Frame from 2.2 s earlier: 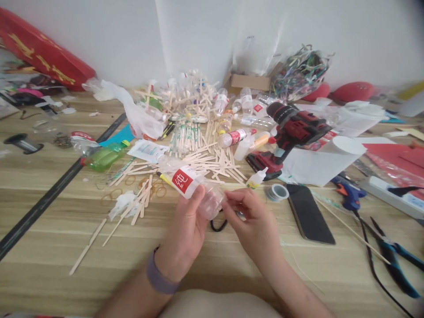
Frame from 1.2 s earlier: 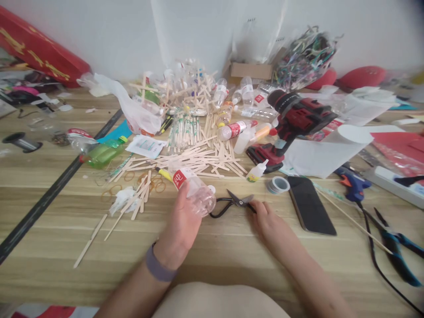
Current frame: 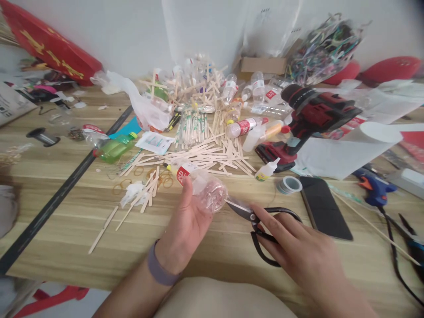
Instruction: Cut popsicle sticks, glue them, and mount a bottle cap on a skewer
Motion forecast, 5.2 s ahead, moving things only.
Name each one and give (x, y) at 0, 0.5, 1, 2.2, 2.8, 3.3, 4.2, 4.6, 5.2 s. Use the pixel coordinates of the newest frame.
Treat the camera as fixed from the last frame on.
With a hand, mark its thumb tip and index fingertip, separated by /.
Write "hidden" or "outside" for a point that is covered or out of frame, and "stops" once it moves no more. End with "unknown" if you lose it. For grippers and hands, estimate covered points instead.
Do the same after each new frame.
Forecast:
clear plastic bottle with red and white label: (199, 187) (200, 186) (203, 187) (200, 182) (198, 182) (194, 177) stops
black-handled scissors: (260, 223) (259, 211) (259, 210) (253, 215) (254, 212) (257, 221) (253, 214) (252, 208) (254, 202)
left hand: (186, 175)/(206, 173) (187, 174)/(206, 173) (191, 173)/(205, 171) (192, 172)/(207, 168) (196, 173)/(209, 168) (196, 169)/(209, 165) (186, 170)/(206, 165) (196, 170)/(204, 164) (200, 173)/(209, 165)
right hand: (261, 228)/(250, 205) (261, 216)/(250, 196) (265, 211)/(250, 194) (245, 212)/(246, 197) (247, 209)/(247, 197) (244, 213)/(231, 219) (239, 210)/(248, 197) (241, 204)/(248, 194) (245, 199)/(249, 191)

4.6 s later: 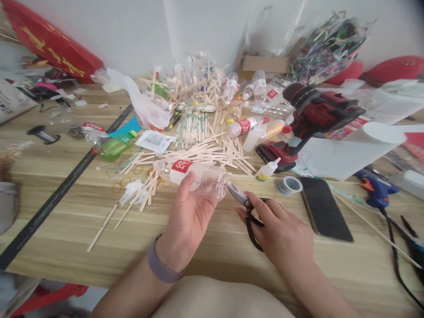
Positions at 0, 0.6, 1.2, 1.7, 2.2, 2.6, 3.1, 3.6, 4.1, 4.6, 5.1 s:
clear plastic bottle with red and white label: (193, 177) (192, 178) (201, 178) (196, 176) (191, 172) (189, 172) (186, 169) (183, 168) (179, 167) (182, 158) (190, 171)
black-handled scissors: (251, 208) (252, 202) (260, 212) (263, 211) (263, 210) (262, 209) (267, 218) (266, 196) (266, 223) (261, 201) (252, 199)
left hand: (195, 169)/(204, 163) (199, 172)/(209, 164) (193, 169)/(211, 164) (193, 169)/(207, 165) (198, 170)/(209, 166) (202, 172)/(206, 168) (220, 180)/(213, 169) unknown
right hand: (241, 204)/(247, 194) (244, 199)/(249, 191) (242, 214)/(248, 197) (245, 216)/(257, 197) (244, 218)/(255, 198) (246, 213)/(257, 195) (244, 213)/(244, 207) (256, 195)/(254, 183) (262, 217)/(242, 219) (251, 202)/(252, 186) (246, 203)/(242, 190)

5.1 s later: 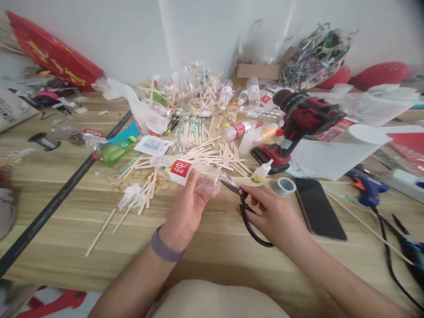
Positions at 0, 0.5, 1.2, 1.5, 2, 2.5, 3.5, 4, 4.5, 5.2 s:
clear plastic bottle with red and white label: (187, 174) (187, 170) (191, 178) (193, 176) (196, 180) (194, 179) (195, 183) (197, 182) (198, 183) (187, 179)
black-handled scissors: (246, 200) (252, 196) (256, 188) (262, 185) (271, 182) (259, 193) (256, 194) (253, 200) (263, 215) (254, 218)
left hand: (197, 167)/(202, 169) (192, 167)/(201, 164) (184, 167)/(202, 164) (183, 167)/(204, 163) (191, 168)/(210, 172) (184, 167)/(203, 167) (187, 171)/(208, 168) (191, 170)/(208, 168) (189, 172)/(205, 171) (194, 173)/(204, 170)
right hand: (241, 203)/(237, 191) (247, 198)/(243, 184) (255, 191)/(246, 177) (263, 184)/(246, 172) (268, 173)/(251, 180) (252, 196)/(248, 178) (256, 193)/(249, 182) (250, 200)/(244, 191) (251, 213)/(249, 204) (238, 217)/(240, 206)

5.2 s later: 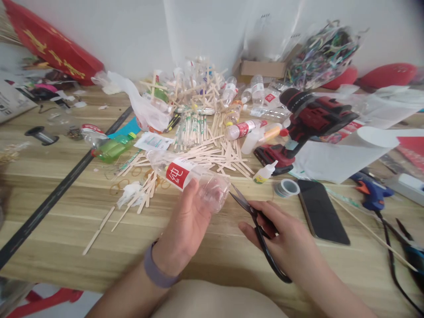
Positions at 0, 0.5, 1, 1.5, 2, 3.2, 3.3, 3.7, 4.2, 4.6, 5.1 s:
clear plastic bottle with red and white label: (189, 179) (172, 176) (194, 182) (195, 182) (192, 178) (199, 181) stops
black-handled scissors: (257, 221) (260, 224) (268, 198) (272, 193) (258, 194) (265, 190) (270, 191) (265, 197) (263, 194) (264, 191) (269, 197)
left hand: (197, 174)/(207, 170) (220, 192)/(210, 176) (204, 177)/(210, 171) (198, 175)/(206, 168) (193, 169)/(204, 161) (198, 173)/(209, 165) (198, 173)/(207, 164) (199, 174)/(211, 165) stops
right hand: (241, 219)/(243, 208) (242, 216)/(241, 210) (266, 198)/(256, 183) (271, 190)/(257, 178) (247, 194)/(247, 183) (257, 188)/(256, 178) (257, 188)/(260, 177) (252, 197)/(256, 186) (253, 193)/(255, 182) (260, 187)/(255, 178) (254, 198)/(259, 187)

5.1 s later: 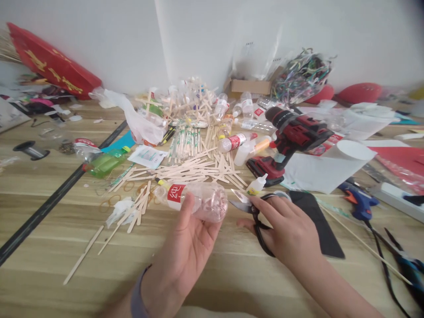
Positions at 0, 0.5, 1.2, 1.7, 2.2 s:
clear plastic bottle with red and white label: (191, 199) (191, 199) (180, 194) (182, 187) (188, 188)
black-handled scissors: (258, 214) (256, 210) (246, 236) (236, 243) (236, 243)
left hand: (192, 191)/(204, 182) (193, 191)/(203, 180) (186, 187)/(189, 176) (183, 189)/(191, 180) (184, 195)/(196, 187)
right hand: (245, 213)/(250, 202) (245, 208)/(250, 197) (247, 236)/(238, 222) (291, 203)/(288, 199) (274, 140)/(271, 142)

